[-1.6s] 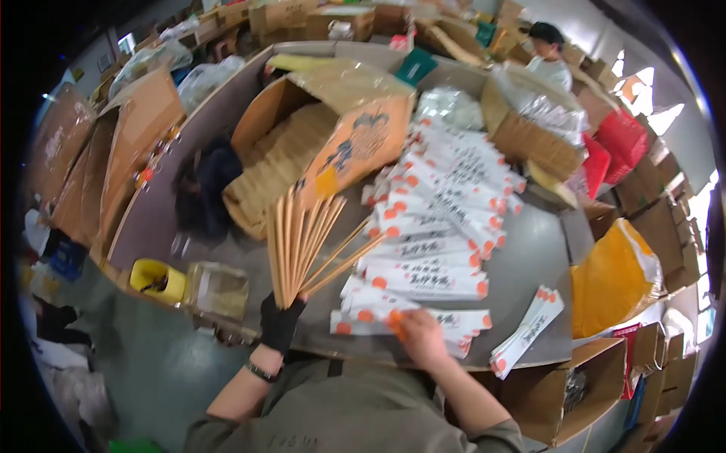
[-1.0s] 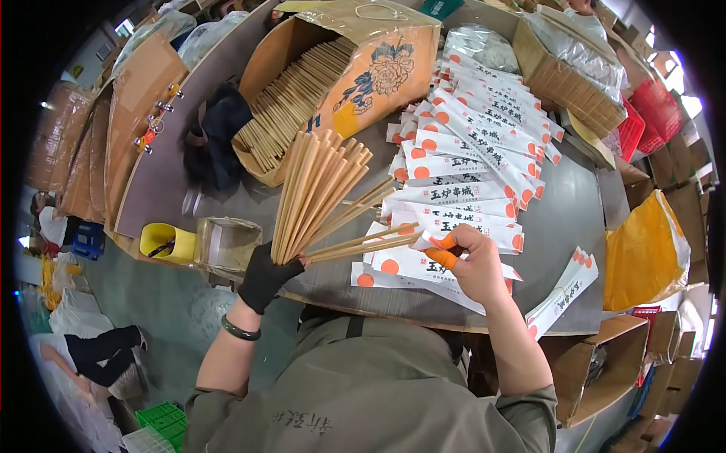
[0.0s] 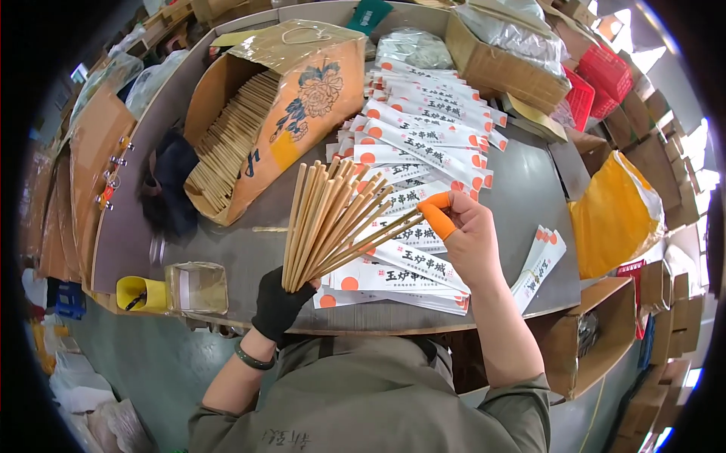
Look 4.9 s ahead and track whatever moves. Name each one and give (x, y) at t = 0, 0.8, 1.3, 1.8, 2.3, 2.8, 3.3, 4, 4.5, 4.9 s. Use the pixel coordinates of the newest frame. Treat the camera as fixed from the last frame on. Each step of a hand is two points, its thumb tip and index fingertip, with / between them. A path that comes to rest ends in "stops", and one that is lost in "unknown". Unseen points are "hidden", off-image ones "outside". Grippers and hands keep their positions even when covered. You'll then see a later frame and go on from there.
bunch of wooden chopsticks: (329, 226) (280, 194) (249, 196) (263, 238) (291, 223) (270, 232) (257, 251) (283, 196) (284, 234) (268, 243)
single wooden chopstick: (369, 243) (509, 314) (531, 357) hidden hidden hidden hidden hidden hidden hidden
white printed paper sleeve: (408, 263) (408, 263) (408, 263) (409, 258) (390, 247) stops
white printed paper sleeve: hidden hidden hidden hidden (393, 276) (398, 281) (405, 273) (393, 259) (383, 222) (383, 222)
white printed paper sleeve: hidden hidden hidden hidden hidden hidden (387, 282) (387, 282) (394, 276) (398, 267)
left hand: (318, 283)/(313, 275) (287, 253)/(284, 255) (261, 253)/(259, 255) (274, 292)/(271, 294) (305, 280)/(303, 277) (285, 285)/(280, 281) (265, 307)/(259, 303) (310, 266)/(311, 262) (284, 279)/(276, 274) (268, 290)/(261, 284)
right hand: (424, 212)/(421, 208) (549, 356)/(551, 355) (569, 389)/(571, 390) (400, 256)/(403, 240) (373, 295)/(353, 259) (371, 312)/(361, 297) (372, 279)/(383, 276) (347, 280)/(342, 265) (366, 301)/(364, 295) (374, 270)/(386, 268)

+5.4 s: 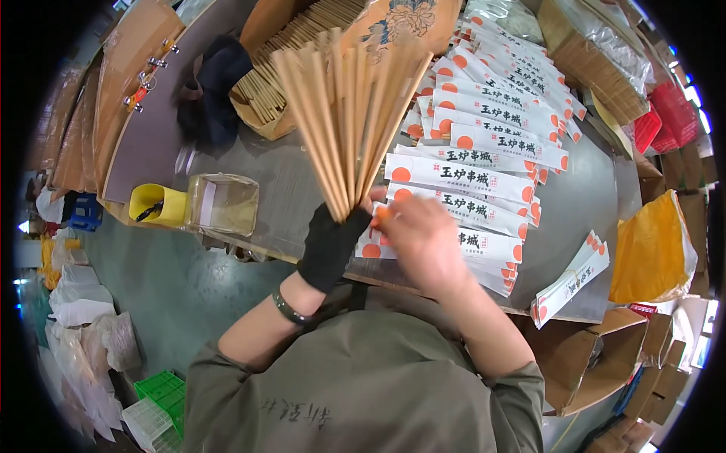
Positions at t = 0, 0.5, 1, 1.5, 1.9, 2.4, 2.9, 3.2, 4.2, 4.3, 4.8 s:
bunch of wooden chopsticks: (346, 125) (316, 160) (295, 163) (325, 118) (323, 151) (310, 167) (304, 175) (293, 175) (307, 168) (298, 138) (329, 157)
white printed paper sleeve: (437, 224) (456, 195) (456, 195) (456, 195) (456, 195) (456, 195) (456, 195) (456, 195) hidden hidden hidden
white printed paper sleeve: (463, 241) (451, 245) (465, 238) (447, 182) (456, 186) stops
white printed paper sleeve: hidden hidden hidden hidden (449, 246) (451, 251) (464, 244) (464, 240) (497, 252) (476, 230) (483, 176)
white printed paper sleeve: hidden hidden hidden hidden hidden hidden hidden hidden hidden (468, 282) (458, 242)
left hand: (363, 204)/(364, 199) (319, 217)/(315, 214) (287, 224)/(280, 218) (343, 193)/(348, 194) (325, 206)/(322, 207) (310, 228)/(306, 217) (290, 240)/(284, 229) (283, 241)/(276, 225) (314, 260)/(320, 238) (334, 235)/(346, 217) (316, 203)/(309, 194)
right hand: (397, 227)/(399, 215) (413, 250)/(412, 240) (433, 234)/(442, 233) (410, 229)/(408, 199) (411, 259)/(408, 244) (409, 254)/(411, 245) (426, 240)/(437, 240) (427, 246)/(438, 242) (399, 286)/(399, 282) (378, 267)/(376, 257) (412, 260)/(409, 251)

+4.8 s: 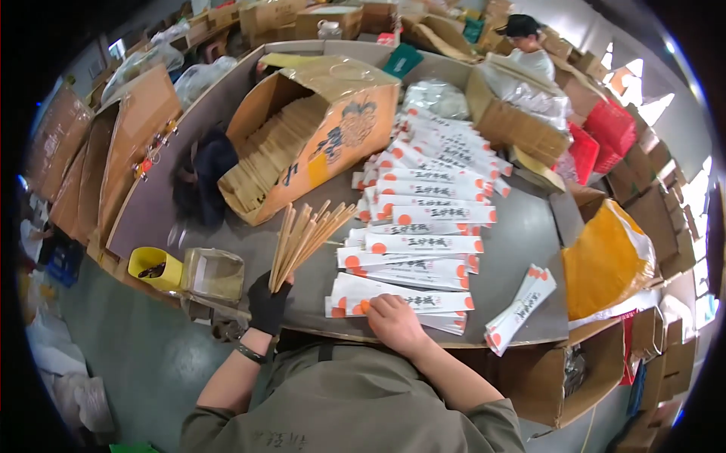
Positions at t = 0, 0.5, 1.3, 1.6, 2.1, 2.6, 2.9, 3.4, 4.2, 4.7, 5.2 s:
bunch of wooden chopsticks: (297, 243) (288, 244) (291, 258) (327, 219) (313, 226) (286, 216) (292, 234) (274, 255) (268, 249) (274, 244) (289, 226)
white printed paper sleeve: (408, 301) (411, 309) (417, 289) (408, 279) (418, 260) stops
white printed paper sleeve: hidden hidden (393, 303) (393, 303) (393, 303) (393, 303) (400, 303) (397, 304) (409, 289) (415, 289) (387, 235)
left hand: (289, 282)/(283, 274) (287, 286)/(286, 288) (275, 297)/(270, 296) (327, 272)/(328, 272) (326, 279)/(326, 280) (292, 263)/(290, 262) (301, 276)/(306, 281) (280, 302)/(280, 304) (258, 303)/(252, 299) (265, 299)/(259, 293) (295, 265)/(292, 259)
right hand: (372, 321)/(368, 314) (369, 306)/(376, 303) (385, 292)/(392, 286) (353, 299)/(348, 288) (525, 271)/(513, 264) (461, 346)/(465, 343) (371, 316)/(367, 301) (369, 312)/(369, 303) (385, 299)/(391, 289) (392, 299)/(395, 291) (369, 303)/(367, 286)

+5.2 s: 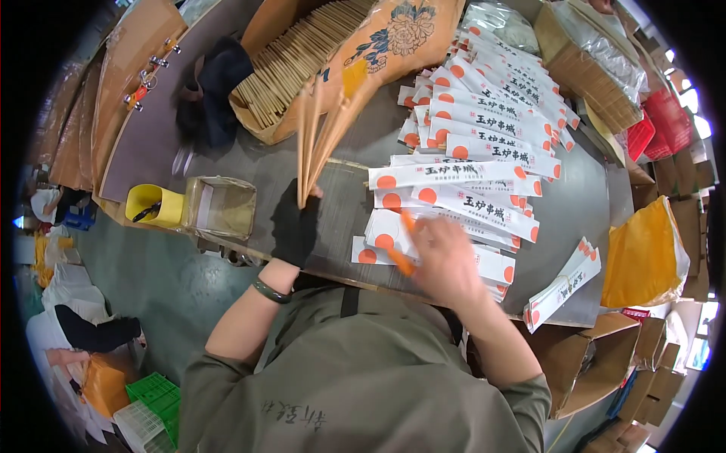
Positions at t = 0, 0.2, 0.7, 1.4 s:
bunch of wooden chopsticks: (318, 142) (336, 156) (321, 170) (336, 174)
white printed paper sleeve: (442, 249) (450, 257) (467, 233) (464, 234)
left hand: (321, 192)/(319, 183) (316, 202)/(310, 197) (308, 226)/(305, 222) (313, 221)/(313, 210)
right hand: (408, 249)/(410, 228) (406, 263)/(405, 250) (432, 227)/(445, 229) (419, 236)/(429, 229)

